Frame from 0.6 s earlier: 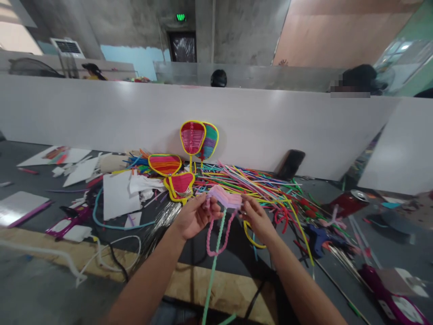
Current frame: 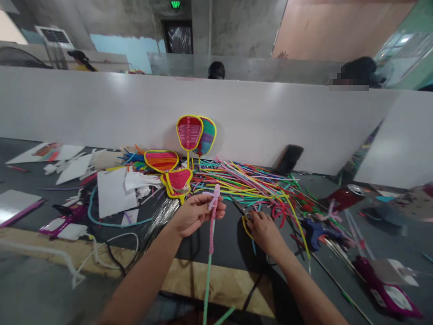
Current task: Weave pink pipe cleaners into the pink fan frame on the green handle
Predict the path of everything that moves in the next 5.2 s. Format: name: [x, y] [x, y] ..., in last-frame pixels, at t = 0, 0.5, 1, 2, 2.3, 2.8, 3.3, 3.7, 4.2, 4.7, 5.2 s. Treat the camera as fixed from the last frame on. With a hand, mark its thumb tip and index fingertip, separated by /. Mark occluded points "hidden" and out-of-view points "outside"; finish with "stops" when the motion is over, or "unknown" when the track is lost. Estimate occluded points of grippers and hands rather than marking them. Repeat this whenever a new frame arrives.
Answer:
pink pipe-cleaner fan frame with green handle: [212, 223] [205, 214] [209, 214] [219, 226] [217, 223] [214, 224] [227, 227] [227, 230] [227, 234] [232, 218] [230, 220]
scissors with yellow and red handles: [248, 220] [255, 217] [248, 220] [243, 220] [253, 208] [257, 219] stops
left hand: [216, 203]/[220, 200] [204, 195]/[203, 189] [215, 193]/[212, 189] [231, 207]/[227, 203] [226, 206]/[223, 202] [221, 209]/[220, 206] [227, 213]/[231, 208] [229, 214]/[230, 214] [230, 221]/[230, 219] [225, 204]/[224, 195] [227, 201]/[224, 195]
right hand: [252, 224]/[250, 218] [256, 220]/[255, 206] [248, 225]/[245, 203] [243, 223]/[242, 203] [254, 215]/[254, 198] [246, 200]/[242, 188] [234, 188]/[228, 195] [234, 190]/[228, 196] [231, 192]/[225, 200] [234, 183]/[232, 192] [232, 186]/[229, 191]

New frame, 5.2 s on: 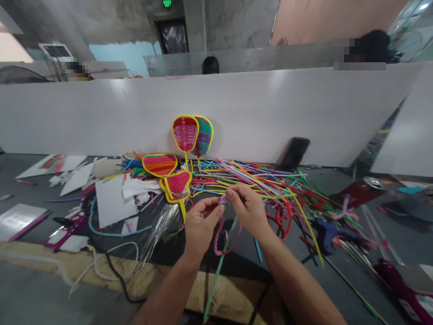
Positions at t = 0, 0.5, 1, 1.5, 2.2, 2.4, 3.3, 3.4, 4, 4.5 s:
pink pipe-cleaner fan frame with green handle: [228, 228] [227, 230] [224, 235] [223, 237] [221, 240] [219, 241] [178, 224] [173, 222] [190, 227] [199, 223]
left hand: [224, 207]/[221, 200] [219, 206]/[219, 205] [220, 211]/[219, 215] [217, 212]/[217, 217] [215, 218]/[217, 220] [215, 220]/[217, 221] unknown
right hand: [228, 190]/[226, 196] [226, 192]/[225, 200] [222, 197]/[222, 204] [221, 199]/[221, 206] [220, 201]/[220, 209] [219, 202]/[218, 210] [237, 184]/[229, 182] [229, 191]/[222, 188] [215, 199]/[211, 202] [219, 194]/[223, 203]

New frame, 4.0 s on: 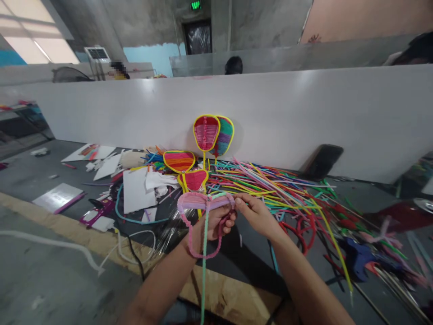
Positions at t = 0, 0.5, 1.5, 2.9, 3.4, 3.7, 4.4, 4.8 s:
pink pipe-cleaner fan frame with green handle: [206, 224] [216, 221] [211, 218] [214, 217] [219, 218] [223, 220] [230, 227] [228, 225]
left hand: [233, 202]/[235, 211] [217, 205]/[228, 213] [216, 231]/[218, 210] [218, 229]/[221, 214] [224, 231]/[227, 215] [211, 204]/[216, 194] [226, 193]/[226, 192] [224, 192]/[223, 190]
right hand: [235, 200]/[230, 202] [240, 195]/[242, 205] [233, 206]/[235, 211] [240, 201]/[238, 205] [244, 194]/[237, 197] [244, 194]/[238, 199] [240, 202]/[238, 205] [241, 201]/[236, 200]

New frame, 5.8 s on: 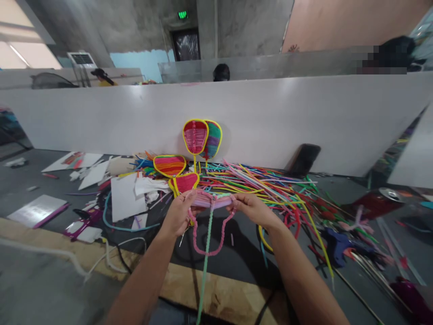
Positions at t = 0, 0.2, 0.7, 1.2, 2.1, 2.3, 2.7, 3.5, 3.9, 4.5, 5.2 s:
pink pipe-cleaner fan frame with green handle: [210, 223] [211, 224] [228, 212] [212, 204] [206, 216] [212, 218] [213, 229] stops
light pink pipe cleaner: hidden hidden hidden hidden hidden hidden hidden hidden hidden [262, 187] [257, 232]
left hand: [199, 191]/[203, 193] [198, 192]/[204, 196] [216, 236]/[224, 239] [199, 236]/[198, 237] [208, 242]/[207, 241] [216, 246]/[215, 245] [200, 263]/[202, 259] [224, 296]/[231, 261] [222, 295]/[231, 261] [223, 300]/[230, 261] [207, 253]/[215, 240]
right hand: [231, 200]/[227, 207] [231, 200]/[228, 208] [241, 190]/[239, 193] [232, 203]/[225, 202] [275, 281]/[259, 270] [286, 271]/[272, 264] [282, 267]/[284, 267] [270, 190]/[268, 189] [280, 184]/[278, 183] [265, 190]/[266, 191] [275, 227]/[273, 228]

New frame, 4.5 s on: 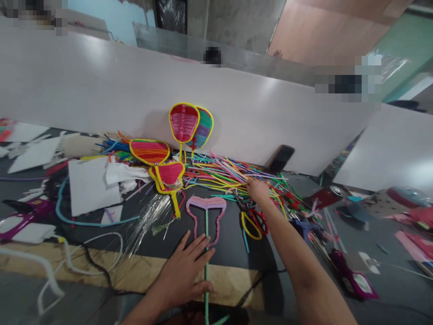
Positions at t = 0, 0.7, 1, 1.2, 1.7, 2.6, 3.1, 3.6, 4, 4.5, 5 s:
pink pipe-cleaner fan frame with green handle: [206, 219] [206, 219] [208, 232] [208, 230] [208, 220] [215, 204] [216, 205] [217, 206] [222, 209] [226, 203] [229, 202]
light pink pipe cleaner: [245, 181] [241, 223] [238, 224] [238, 208] [229, 190] [217, 196] [216, 198] [216, 200] [219, 204] [222, 199] [224, 200]
left hand: [209, 288]/[216, 251] [193, 246]/[202, 233] [195, 211]/[199, 202] [202, 205]/[201, 204] [204, 196]/[201, 199] [206, 193]/[207, 180] [205, 193]/[209, 179] [206, 194]/[208, 180] [212, 194]/[213, 180] [213, 184]/[210, 183] [215, 188]/[211, 175]
right hand: [248, 184]/[248, 186] [258, 217]/[254, 219] [258, 219]/[257, 221] [266, 205]/[262, 204] [253, 183]/[248, 182] [225, 196]/[220, 186] [222, 196]/[218, 187] [221, 199]/[217, 190] [220, 198]/[216, 188] [225, 192]/[224, 181] [227, 193]/[225, 182]

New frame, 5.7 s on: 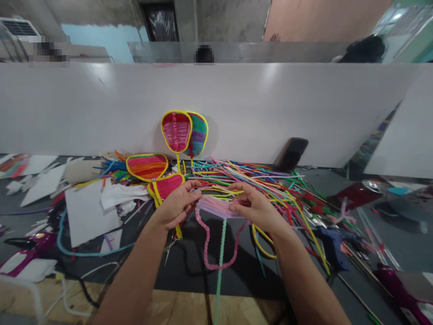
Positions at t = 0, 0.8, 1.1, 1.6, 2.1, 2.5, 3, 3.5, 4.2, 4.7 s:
pink pipe-cleaner fan frame with green handle: [223, 231] [222, 235] [223, 238] [221, 239] [212, 234] [207, 235] [209, 232] [219, 231] [197, 229] [197, 231]
light pink pipe cleaner: [224, 215] [222, 220] [221, 222] [220, 223] [213, 217] [210, 219] [212, 215] [222, 215] [215, 213] [214, 215]
left hand: [206, 195]/[201, 186] [205, 197]/[201, 189] [208, 201]/[204, 190] [207, 200]/[196, 213] [195, 197]/[187, 208] [194, 200]/[188, 207] [196, 195]/[188, 206] [202, 203]/[207, 201] [197, 210]/[195, 212] [200, 214]/[197, 212]
right hand: [228, 208]/[227, 191] [227, 211]/[225, 191] [226, 213]/[224, 192] [225, 213]/[223, 191] [240, 196]/[235, 201] [233, 203]/[237, 212] [237, 194]/[233, 205] [231, 199]/[235, 210] [235, 204]/[230, 204] [229, 205]/[224, 207]

